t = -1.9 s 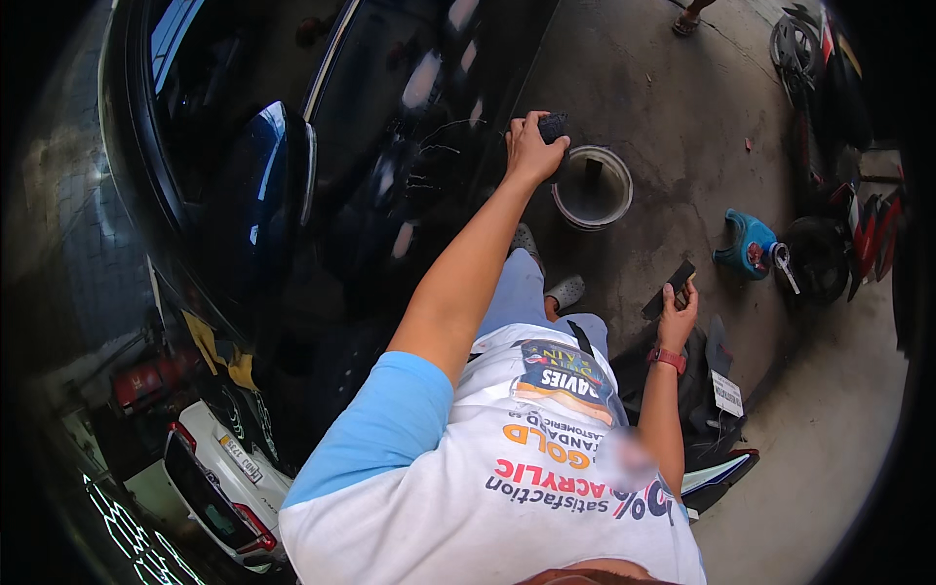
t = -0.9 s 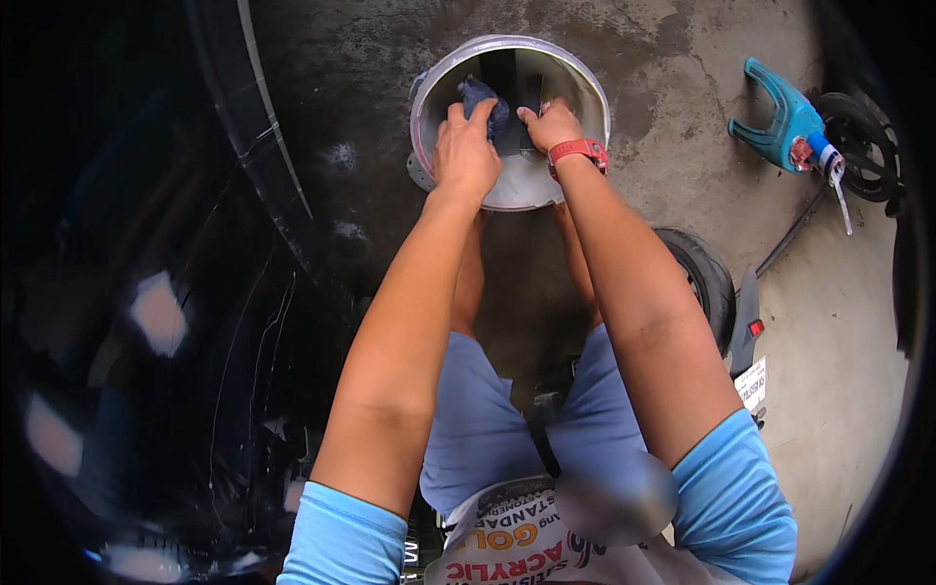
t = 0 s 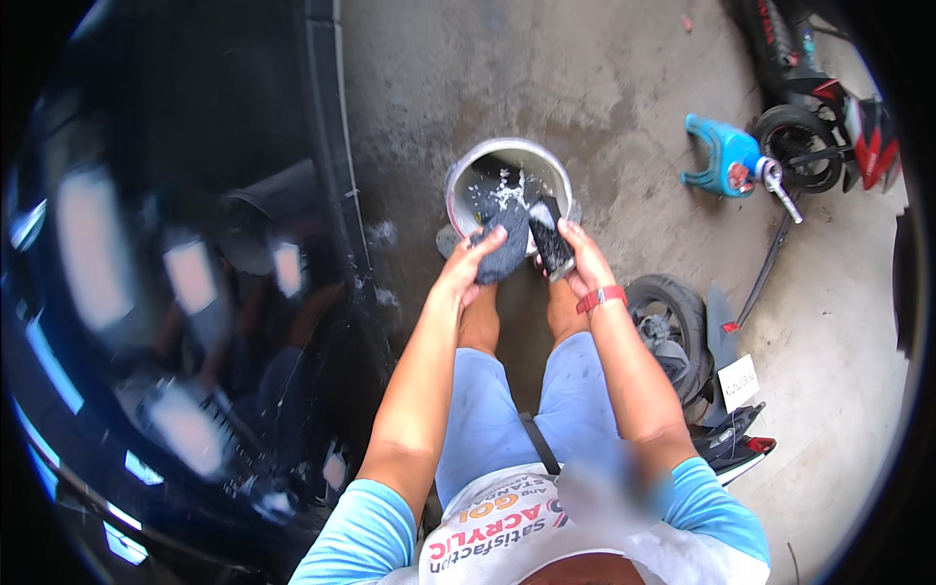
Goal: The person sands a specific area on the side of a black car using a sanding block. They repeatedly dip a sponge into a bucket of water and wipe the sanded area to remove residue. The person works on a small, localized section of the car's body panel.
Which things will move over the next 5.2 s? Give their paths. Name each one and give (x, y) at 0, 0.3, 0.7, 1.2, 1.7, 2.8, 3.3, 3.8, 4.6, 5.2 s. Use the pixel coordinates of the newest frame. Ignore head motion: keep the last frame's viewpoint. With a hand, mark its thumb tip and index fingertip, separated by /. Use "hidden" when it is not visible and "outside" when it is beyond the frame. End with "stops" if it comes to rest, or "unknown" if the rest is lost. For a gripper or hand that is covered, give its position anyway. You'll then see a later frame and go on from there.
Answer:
dark gray sponge cloth: (502, 244) (519, 269) (499, 383) (212, 454) (317, 530) (452, 525) (469, 516) (440, 529) (376, 511) (316, 535)
sanding block wrapped in sandpaper: (550, 238) (563, 246) (540, 281) (606, 342) (631, 349) (468, 535) (495, 552) (466, 526) (491, 500) (511, 469)
left hand: (501, 233)/(503, 225) (516, 273)/(515, 233) (442, 387)/(514, 335) (244, 465)/(229, 450) (336, 524)/(309, 527) (420, 529)/(449, 513) (435, 530)/(461, 496) (438, 546)/(410, 505) (373, 514)/(358, 500) (326, 535)/(310, 528)
right hand: (561, 220)/(550, 225) (563, 235)/(558, 230) (523, 254)/(504, 246) (611, 350)/(602, 325) (637, 348)/(629, 336) (506, 550)/(492, 542) (486, 560)/(486, 545) (466, 540)/(453, 518) (489, 508)/(477, 490) (501, 471)/(495, 459)

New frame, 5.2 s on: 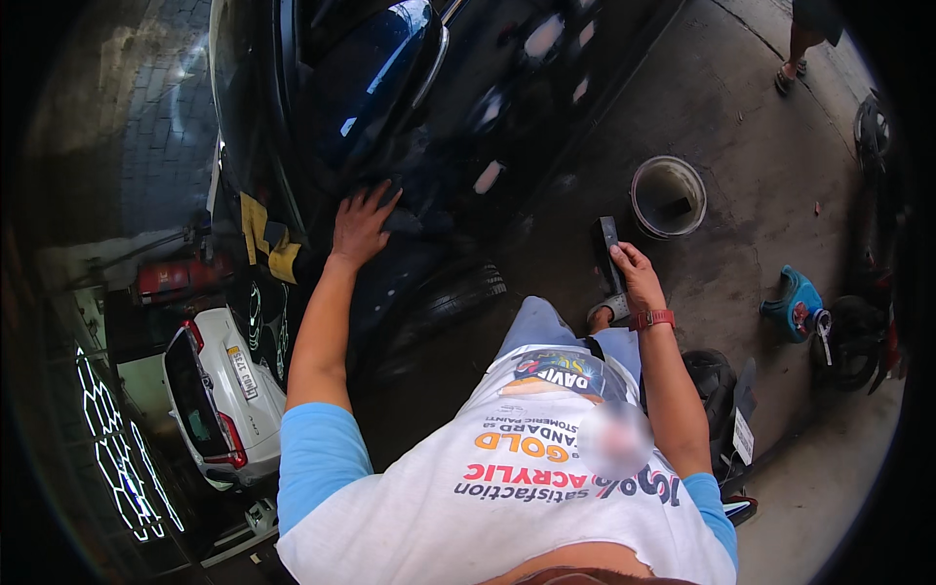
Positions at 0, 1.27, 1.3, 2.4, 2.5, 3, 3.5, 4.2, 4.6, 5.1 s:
dark gray sponge cloth: (386, 209) (274, 45) (276, 44) (263, 49) (267, 44) (268, 46) (268, 50) (288, 56) (293, 48) (270, 56)
sanding block wrapped in sandpaper: (610, 263) (499, 175) (501, 176) (493, 171) (508, 166) (507, 168) (487, 175) (509, 170) (514, 171) (482, 178)
left hand: (384, 225)/(401, 192) (280, 50)/(288, 33) (279, 50)/(288, 33) (270, 51)/(279, 38) (270, 49)/(279, 36) (274, 49)/(281, 35) (275, 53)/(281, 38) (287, 69)/(289, 47) (295, 56)/(298, 39) (281, 59)/(283, 43)
right hand: (612, 247)/(605, 247) (488, 179)/(509, 170) (487, 179)/(509, 170) (483, 179)/(502, 169) (494, 173)/(511, 166) (493, 171)/(509, 166) (476, 185)/(494, 175) (498, 171)/(512, 171) (499, 175)/(513, 172) (477, 183)/(494, 174)

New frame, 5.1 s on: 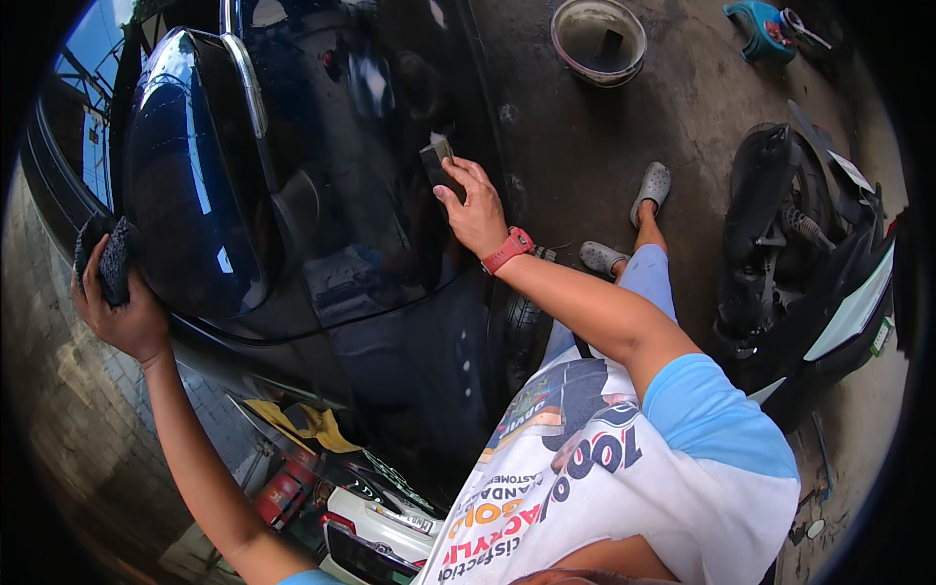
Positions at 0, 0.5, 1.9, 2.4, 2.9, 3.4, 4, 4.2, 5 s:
sanding block wrapped in sandpaper: (440, 167) (437, 159) (455, 137) (447, 144) (441, 170) (459, 129) (437, 166) (457, 126) (446, 142)
left hand: (119, 251)/(103, 233) (117, 251)/(101, 233) (115, 247)/(101, 229) (116, 247)/(101, 228) (110, 257)/(97, 258) (100, 251)/(95, 247) stops
right hand: (441, 177)/(448, 152) (439, 179)/(445, 148) (446, 150)/(459, 139) (441, 159)/(450, 138) (439, 182)/(446, 158) (449, 148)/(461, 132) (436, 176)/(446, 150) (450, 139)/(461, 123) (441, 161)/(451, 136)

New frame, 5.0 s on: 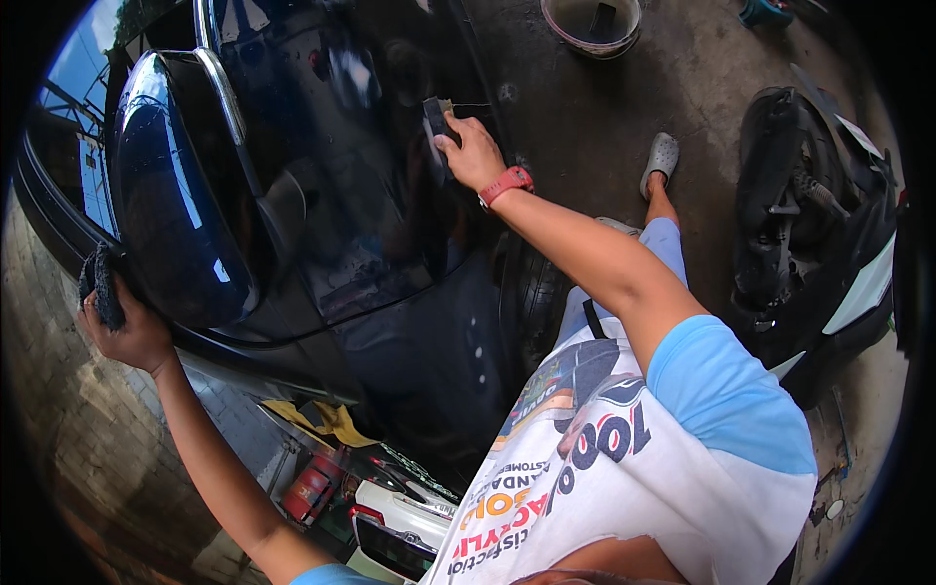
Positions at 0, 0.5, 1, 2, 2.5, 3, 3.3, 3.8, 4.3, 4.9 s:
dark gray sponge cloth: (101, 285) (103, 294) (104, 290) (318, 299) (371, 202) (675, 81) (668, 145) (671, 174) (658, 234) (574, 348)
sanding block wrapped in sandpaper: (439, 129) (433, 154) (442, 131) (725, 72) (712, 48) (698, 7) (629, 26) (644, 71) (636, 139) (555, 310)
left hand: (111, 277)/(103, 280) (115, 278)/(108, 285) (115, 278)/(109, 287) (239, 311)/(259, 271) (409, 186)/(383, 182) (724, 65)/(651, 1) (628, 78)/(633, 51) (621, 114)/(620, 76) (617, 174)/(628, 135) (525, 335)/(555, 278)
right hand: (436, 148)/(444, 122) (436, 171)/(440, 139) (441, 149)/(446, 121) (732, 50)/(715, 56) (726, 21)/(708, 31) outside/(683, 14) (721, 65)/(690, 12) (722, 116)/(672, 60) (693, 177)/(650, 133) (586, 372)/(551, 311)

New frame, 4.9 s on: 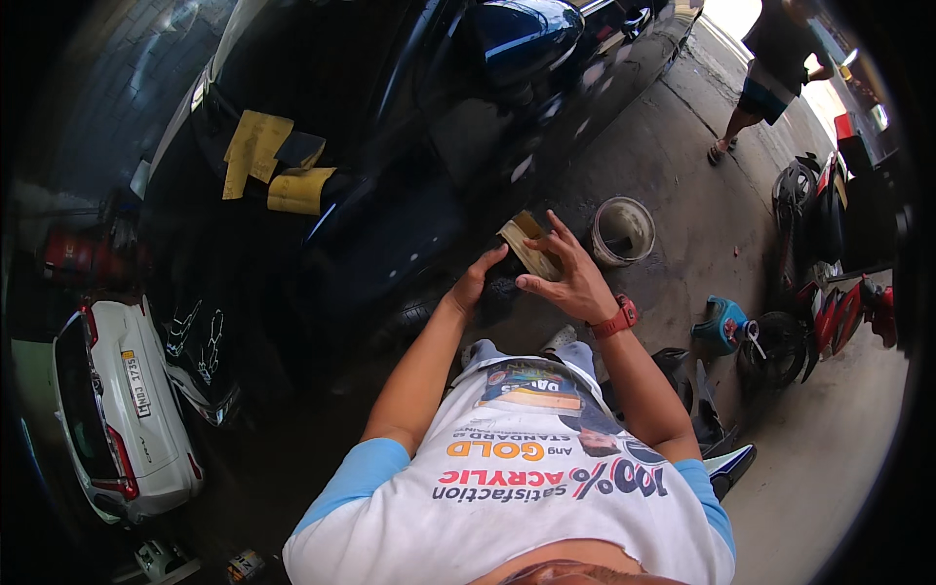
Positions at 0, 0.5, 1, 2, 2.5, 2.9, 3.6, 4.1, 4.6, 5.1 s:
dark gray sponge cloth: (499, 288) (438, 234) (425, 2) outside outside outside outside outside outside outside
sanding block wrapped in sandpaper: (529, 246) (547, 261) (569, 274) (525, 166) (530, 165) (529, 166) (512, 169) (528, 169) (522, 168) (532, 169)
left hand: (502, 243)/(528, 247) (450, 202)/(445, 200) outside outside outside outside outside outside outside outside
right hand: (520, 281)/(529, 243) (544, 259)/(544, 249) (568, 266)/(566, 265) (518, 163)/(530, 163) (520, 169)/(531, 166) (520, 168)/(532, 164) (504, 173)/(519, 169) (516, 172)/(529, 170) (508, 179)/(526, 169) (515, 175)/(529, 169)

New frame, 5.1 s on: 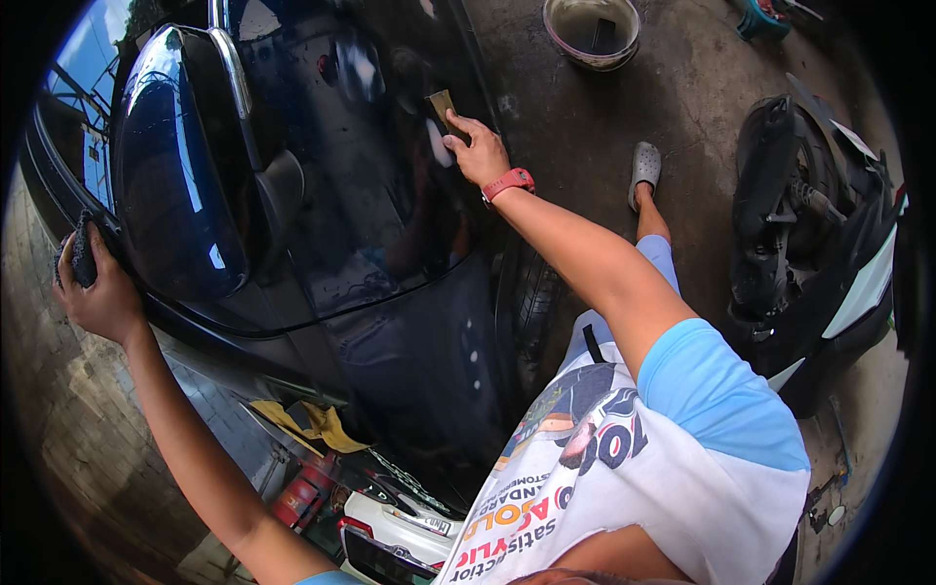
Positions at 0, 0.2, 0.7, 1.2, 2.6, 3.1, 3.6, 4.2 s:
sanding block wrapped in sandpaper: (446, 114) (430, 147) (431, 154) (447, 125) (450, 116) (446, 116) (428, 152) (451, 114)
right hand: (443, 144)/(444, 117) (440, 171)/(437, 139) (432, 171)/(436, 146) (438, 146)/(445, 129) (445, 136)/(451, 115) (438, 137)/(444, 114) (432, 168)/(433, 140) (443, 135)/(449, 114)

